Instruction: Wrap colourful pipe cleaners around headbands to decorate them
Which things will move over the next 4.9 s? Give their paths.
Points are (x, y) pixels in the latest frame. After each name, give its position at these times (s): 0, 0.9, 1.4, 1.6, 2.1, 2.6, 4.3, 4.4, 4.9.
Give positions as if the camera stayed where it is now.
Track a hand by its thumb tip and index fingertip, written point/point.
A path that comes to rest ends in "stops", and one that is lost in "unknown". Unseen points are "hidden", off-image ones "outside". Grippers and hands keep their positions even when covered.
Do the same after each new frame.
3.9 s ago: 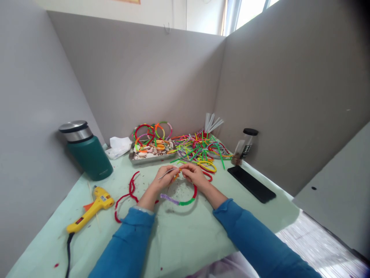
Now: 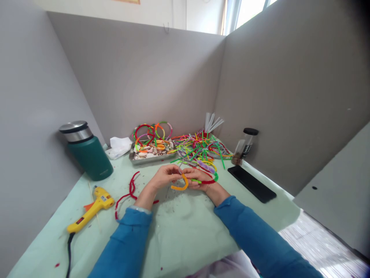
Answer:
headband wrapped in purple, green and red pipe cleaners: (206, 182) (195, 185) (192, 189) (192, 189) (193, 188) (195, 188) stops
orange pipe cleaner: (185, 185) (178, 155) (174, 157) (172, 160) (171, 159) (178, 171) (174, 180) (175, 179) (178, 178)
left hand: (182, 177)/(181, 174) (178, 168)/(178, 169) (177, 168)/(177, 174) (177, 169)/(177, 173) (178, 168)/(177, 167) (179, 169)/(179, 168) (181, 171)/(178, 177) stops

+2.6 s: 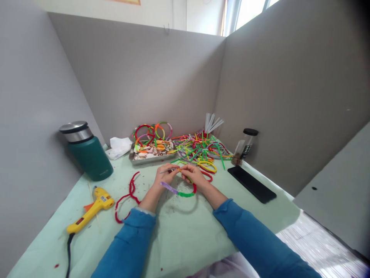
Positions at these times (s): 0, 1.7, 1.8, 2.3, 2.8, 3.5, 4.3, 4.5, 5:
headband wrapped in purple, green and red pipe cleaners: (195, 188) (195, 192) (195, 191) (197, 190) (202, 184) (208, 184) (196, 190) stops
orange pipe cleaner: (178, 171) (174, 181) (175, 179) (179, 179) (181, 174) (191, 166) (182, 159) stops
left hand: (179, 170)/(180, 168) (181, 172)/(178, 177) (181, 171)/(179, 177) (182, 171)/(179, 178) (180, 169)/(181, 168) (183, 175)/(182, 174) unknown
right hand: (181, 171)/(181, 171) (181, 171)/(181, 172) (181, 172)/(181, 173) (180, 172)/(181, 174) (184, 170)/(181, 170) (184, 175)/(185, 178) (180, 172)/(181, 173) stops

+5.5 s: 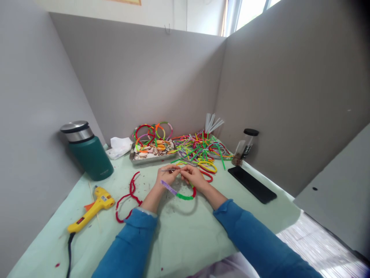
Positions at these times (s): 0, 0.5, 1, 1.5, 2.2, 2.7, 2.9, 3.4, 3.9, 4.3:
orange pipe cleaner: (181, 164) (183, 175) (179, 181) (178, 184) (179, 180) (181, 179) (184, 177) (187, 168) (182, 160) (181, 161)
left hand: (180, 170)/(180, 169) (180, 169)/(180, 170) (180, 169)/(181, 175) (181, 169)/(179, 177) (180, 166)/(179, 176) (181, 172)/(181, 171) (181, 171)/(180, 171) stops

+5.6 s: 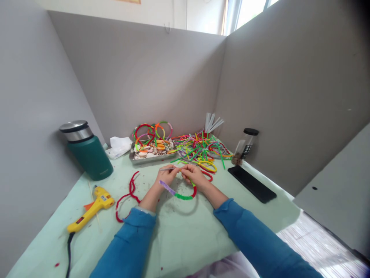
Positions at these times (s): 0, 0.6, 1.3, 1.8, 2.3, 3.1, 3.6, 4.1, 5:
orange pipe cleaner: (182, 171) (177, 175) (179, 171) (178, 174) (178, 176) (173, 164) (175, 164) (177, 162) (179, 169)

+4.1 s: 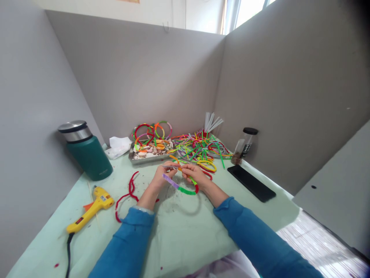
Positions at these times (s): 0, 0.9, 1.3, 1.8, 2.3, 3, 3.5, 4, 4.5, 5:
orange pipe cleaner: (176, 161) (179, 169) (178, 169) (179, 169) (179, 169) (178, 166) (179, 166) (180, 167) (179, 169) (182, 170)
right hand: (182, 170)/(180, 170) (181, 171)/(180, 170) (181, 170)/(180, 171) (181, 171)/(177, 168) (182, 169)/(179, 167) (184, 168)/(182, 166) (185, 167)/(182, 166) (183, 169)/(181, 168) (182, 170)/(179, 169) (186, 163)/(180, 165)

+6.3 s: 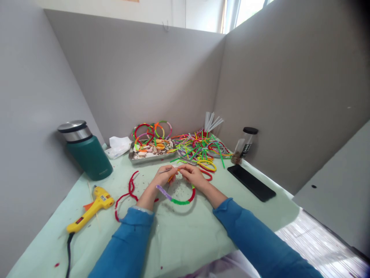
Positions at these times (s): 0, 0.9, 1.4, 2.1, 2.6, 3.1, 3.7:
headband wrapped in purple, green and red pipe cleaners: (194, 193) (201, 188) (204, 187) (203, 184) (200, 188) (193, 192) (194, 191)
orange pipe cleaner: (173, 178) (176, 172) (181, 172) (184, 173) (181, 163) (177, 163) (178, 165)

